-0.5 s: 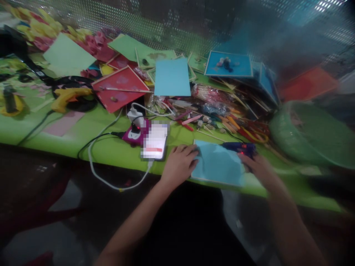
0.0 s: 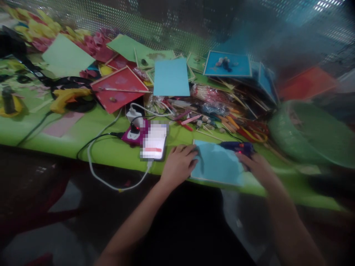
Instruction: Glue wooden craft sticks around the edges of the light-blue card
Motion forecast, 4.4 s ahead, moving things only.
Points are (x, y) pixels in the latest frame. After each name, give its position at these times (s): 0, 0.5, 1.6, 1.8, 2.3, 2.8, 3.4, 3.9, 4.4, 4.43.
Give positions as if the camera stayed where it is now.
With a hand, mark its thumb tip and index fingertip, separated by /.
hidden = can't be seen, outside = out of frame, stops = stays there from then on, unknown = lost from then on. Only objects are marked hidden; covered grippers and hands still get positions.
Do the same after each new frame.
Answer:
dark blue glue gun: (241, 149) (252, 149) (243, 149) (246, 150) (244, 150) (250, 151) (251, 152) (252, 152) (255, 153) (257, 153)
left hand: (196, 160)/(198, 154) (202, 162)/(205, 154) (210, 170)/(209, 161) (210, 170)/(209, 161) (230, 182)/(224, 165) (225, 181)/(225, 166) (230, 184)/(232, 168) stops
right hand: (235, 153)/(244, 165) (247, 153)/(250, 166) (238, 153)/(242, 165) (241, 154)/(244, 165) (240, 153)/(244, 165) (244, 155)/(249, 168) (246, 156)/(253, 171) (247, 155)/(252, 169) (249, 156)/(253, 169) (251, 156)/(254, 169)

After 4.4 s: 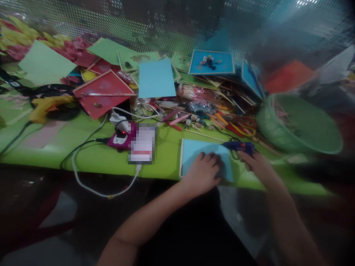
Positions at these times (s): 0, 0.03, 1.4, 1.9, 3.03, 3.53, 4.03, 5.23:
left hand: (220, 178)/(222, 164) (221, 178)/(222, 164) (223, 178)/(224, 163) (223, 178)/(225, 163) (186, 169)/(184, 149) (157, 161)/(154, 146) (191, 177)/(193, 160) (217, 183)/(216, 169)
right hand: (237, 151)/(242, 163) (238, 151)/(243, 163) (244, 152)/(252, 168) (242, 153)/(252, 170) unknown

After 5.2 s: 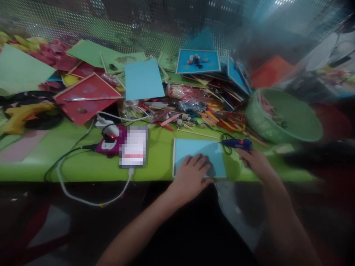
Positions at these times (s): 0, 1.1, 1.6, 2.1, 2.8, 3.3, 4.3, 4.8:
dark blue glue gun: (239, 144) (241, 145) (269, 144) (259, 147) hidden hidden hidden (257, 147)
left hand: (212, 179)/(210, 165) (211, 179)/(211, 165) (201, 171)/(203, 157) (179, 155)/(182, 150) (181, 158)/(182, 151) (182, 157)/(182, 152) (182, 157)/(182, 147) (184, 156)/(182, 144)
right hand: (235, 148)/(243, 162) (237, 148)/(240, 160) (264, 145)/(265, 151) (264, 143)/(264, 147) (202, 131)/(203, 133) (203, 140)/(200, 139) stops

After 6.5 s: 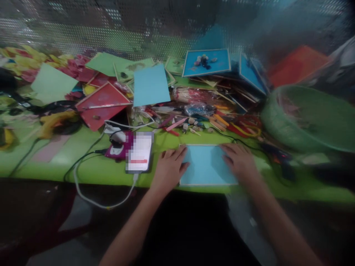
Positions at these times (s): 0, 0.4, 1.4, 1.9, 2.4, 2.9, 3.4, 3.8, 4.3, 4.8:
left hand: (187, 162)/(188, 150) (187, 162)/(188, 149) (182, 156)/(183, 145) (183, 156)/(182, 145) (181, 155)/(181, 143) (187, 148)/(188, 144) (182, 146)/(183, 144) (180, 150)/(177, 144) (181, 150)/(182, 146) (179, 150)/(180, 144)
right hand: (224, 155)/(219, 146) (224, 154)/(219, 146) (199, 153)/(192, 146) (200, 154)/(194, 146) (232, 124)/(226, 121) (232, 123)/(227, 121) (229, 125)/(224, 123) (214, 139)/(210, 138) (205, 150)/(199, 147) (206, 150)/(199, 146)

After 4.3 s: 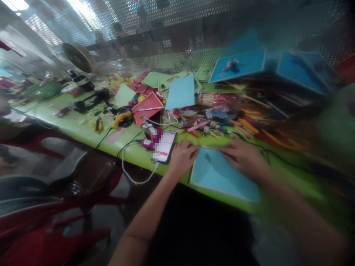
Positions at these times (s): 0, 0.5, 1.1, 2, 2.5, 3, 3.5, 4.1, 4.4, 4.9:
thin wooden craft stick: (222, 149) (222, 149) (222, 149) (222, 149) (222, 149) (222, 149) (222, 150) (220, 150) (219, 150) (210, 152)
left hand: (198, 150)/(201, 147) (196, 150)/(199, 144) (196, 150)/(200, 145) (195, 150)/(198, 143) (197, 151)/(200, 146) (196, 152)/(199, 147) (194, 152)/(196, 149) (194, 151)/(193, 153) (192, 152)/(192, 155) (185, 159)/(185, 162)
right hand: (224, 154)/(218, 151) (225, 155)/(217, 149) (230, 149)/(224, 149) (228, 151)/(224, 152) (243, 138)/(237, 137) (243, 138)/(239, 138) (243, 138)/(238, 138) (244, 138)/(239, 139) (245, 137)/(240, 138) (235, 144)/(230, 144)

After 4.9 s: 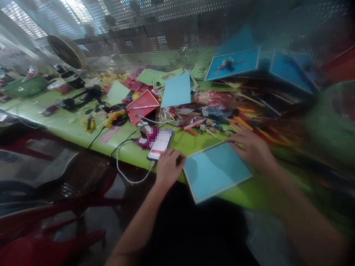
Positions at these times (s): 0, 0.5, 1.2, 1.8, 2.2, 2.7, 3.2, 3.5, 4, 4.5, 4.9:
thin wooden craft stick: (206, 149) (206, 148) (207, 146) (203, 148) (203, 148) (201, 149) (202, 149) (204, 148) (207, 147) (204, 147) (198, 153)
left hand: (182, 158)/(182, 160) (183, 154)/(183, 156) (197, 161)/(195, 150) (181, 159)/(183, 149) (182, 162)/(183, 153) (179, 162)/(180, 152) (181, 162)/(183, 153) (182, 163)/(183, 152) (192, 161)/(193, 152) (190, 162)/(191, 154) (185, 170)/(185, 163)
right hand: (230, 141)/(225, 141) (226, 148)/(218, 145) (222, 150)/(215, 145) (222, 150)/(215, 144) (220, 152)/(213, 146) (220, 153)/(212, 146) (220, 153)/(212, 146) (226, 145)/(218, 139) (228, 145)/(221, 144) (230, 143)/(224, 138) (232, 141)/(227, 138)

